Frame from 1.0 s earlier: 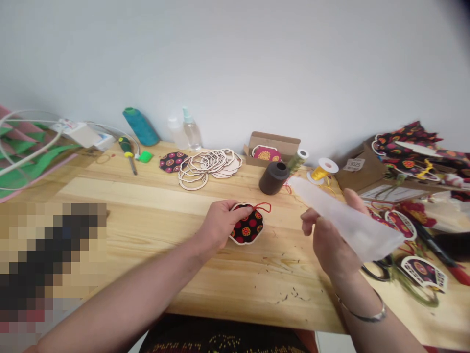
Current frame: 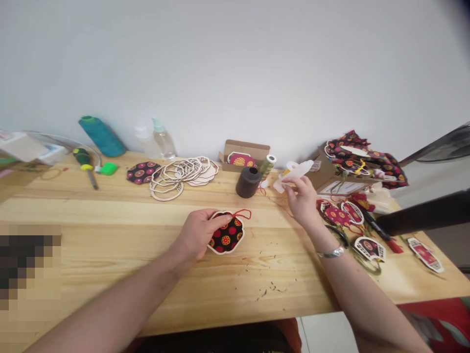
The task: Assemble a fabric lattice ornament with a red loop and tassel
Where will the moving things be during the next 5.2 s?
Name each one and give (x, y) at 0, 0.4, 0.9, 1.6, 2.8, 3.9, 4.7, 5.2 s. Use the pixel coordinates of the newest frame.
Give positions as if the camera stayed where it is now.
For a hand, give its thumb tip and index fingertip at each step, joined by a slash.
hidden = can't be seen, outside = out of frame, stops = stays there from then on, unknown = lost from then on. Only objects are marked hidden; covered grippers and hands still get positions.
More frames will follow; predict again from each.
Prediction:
translucent white glue bottle: (295, 176) (287, 176) stops
right hand: (287, 185)/(283, 182) (282, 190)/(276, 182) (256, 211)/(248, 206) (234, 259)/(232, 217) (236, 257)/(232, 218) (235, 250)/(235, 216) stops

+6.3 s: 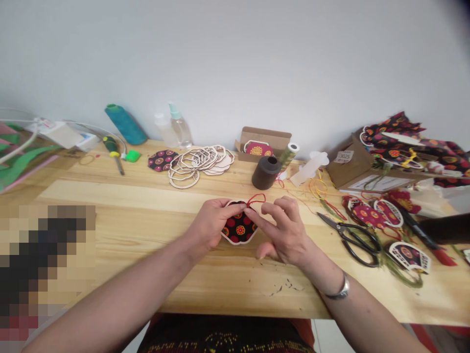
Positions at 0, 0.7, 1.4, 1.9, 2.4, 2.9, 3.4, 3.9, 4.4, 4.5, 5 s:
black floral fabric ornament with wooden frame and red loop: (239, 224) (240, 225) (241, 224) (240, 225) (241, 226) (243, 230) stops
left hand: (250, 205)/(244, 209) (253, 207)/(246, 211) (252, 207)/(247, 210) (253, 207)/(247, 211) (255, 210)/(251, 213) (256, 216)/(254, 217) stops
right hand: (256, 260)/(247, 210) (251, 250)/(249, 206) (264, 247)/(255, 204) (255, 250)/(252, 211) (264, 210)/(257, 207) (265, 214)/(254, 215) (266, 214)/(257, 216) (264, 215)/(256, 217) (260, 215)/(256, 213) (260, 215)/(257, 216) (261, 214)/(258, 218)

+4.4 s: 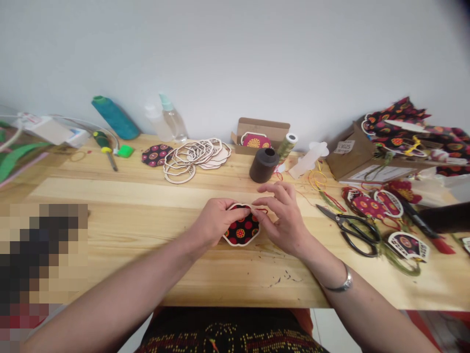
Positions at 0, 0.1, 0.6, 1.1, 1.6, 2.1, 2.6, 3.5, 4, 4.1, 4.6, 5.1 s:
black floral fabric ornament with wooden frame and red loop: (241, 225) (241, 225) (242, 226) (242, 225) (244, 225) (243, 224) (244, 224) (240, 215) (244, 218) stops
left hand: (253, 210)/(250, 213) (253, 210)/(249, 213) (255, 211)/(253, 214) (253, 209)/(250, 214) (255, 210)/(252, 214) (255, 209)/(252, 211) (257, 208)/(252, 211) (248, 199)/(244, 202) (253, 203)/(247, 207) (253, 206)/(249, 208) stops
right hand: (257, 209)/(253, 207) (257, 208)/(254, 210) (258, 208)/(255, 211) (256, 207)/(253, 208) (258, 207)/(255, 212) (258, 205)/(255, 204) (260, 206)/(254, 208) (268, 191)/(264, 192) (259, 196)/(264, 210) (259, 196)/(265, 212) (255, 203)/(261, 211) (257, 203)/(262, 198)

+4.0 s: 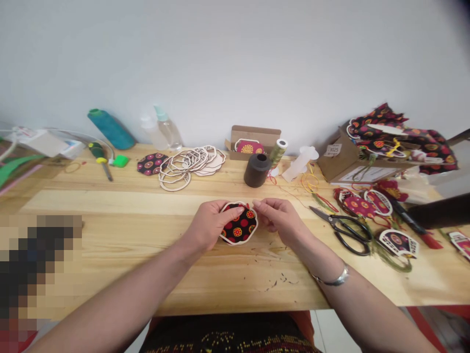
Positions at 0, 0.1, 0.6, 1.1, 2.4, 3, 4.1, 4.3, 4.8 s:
left hand: (247, 208)/(242, 211) (248, 210)/(244, 212) (249, 212)/(245, 214) (249, 212)/(245, 214) (248, 203)/(244, 216) (240, 195)/(239, 216) (248, 207)/(245, 215) (245, 204)/(242, 215) (245, 203)/(242, 212)
right hand: (253, 201)/(258, 214) (252, 201)/(259, 216) (248, 207)/(255, 215) (251, 207)/(256, 202) (252, 210)/(249, 210) (250, 213)/(249, 214) (250, 215)/(248, 210) (252, 215)/(250, 203) (256, 201)/(256, 203)

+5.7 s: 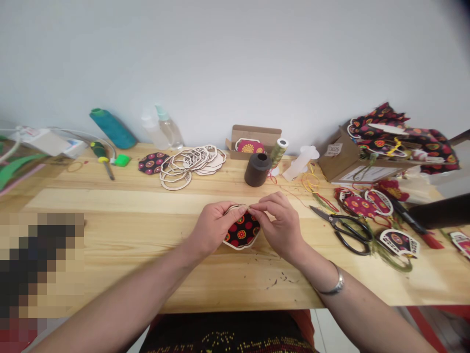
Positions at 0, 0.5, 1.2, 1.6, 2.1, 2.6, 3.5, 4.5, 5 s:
black floral fabric ornament with wooden frame and red loop: (242, 227) (240, 228) (241, 228) (237, 221) (236, 230) (233, 218) (232, 215) (229, 210) (231, 211)
translucent white glue bottle: (300, 163) (300, 163) (300, 163) (300, 163) (300, 163) (300, 163) (299, 162) (276, 197) (291, 232)
left hand: (247, 207)/(249, 214) (246, 206)/(246, 219) (249, 207)/(248, 216) (242, 200)/(242, 206) (245, 207)/(245, 214) (238, 197)/(240, 202) (236, 195)/(236, 201) (230, 189)/(234, 196) (232, 190)/(236, 197)
right hand: (252, 207)/(249, 211) (252, 212)/(246, 211) (247, 234)/(268, 193) (279, 186)/(268, 184) (270, 217)/(256, 202) (268, 211)/(263, 195) (287, 166)/(302, 158) (285, 204)/(268, 186) (260, 245)/(270, 203)

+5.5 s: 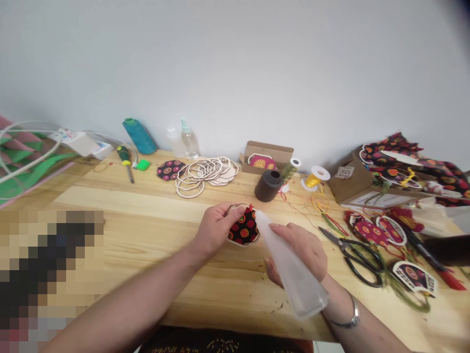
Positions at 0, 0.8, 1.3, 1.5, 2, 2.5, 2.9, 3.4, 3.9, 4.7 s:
translucent white glue bottle: (291, 266) (287, 261) (287, 262) (286, 263) (281, 265) (281, 267) (288, 273) (285, 264) (281, 266) (305, 226)
left hand: (248, 205)/(249, 212) (251, 208)/(253, 214) (251, 210)/(253, 214) (252, 211)/(253, 215) stops
right hand: (264, 254)/(270, 225) (265, 246)/(267, 227) (265, 246)/(267, 227) (264, 247)/(265, 226) (257, 250)/(262, 229) (257, 251)/(262, 231) (261, 256)/(265, 234) (261, 249)/(266, 228) (258, 251)/(263, 229) (294, 223)/(277, 214)

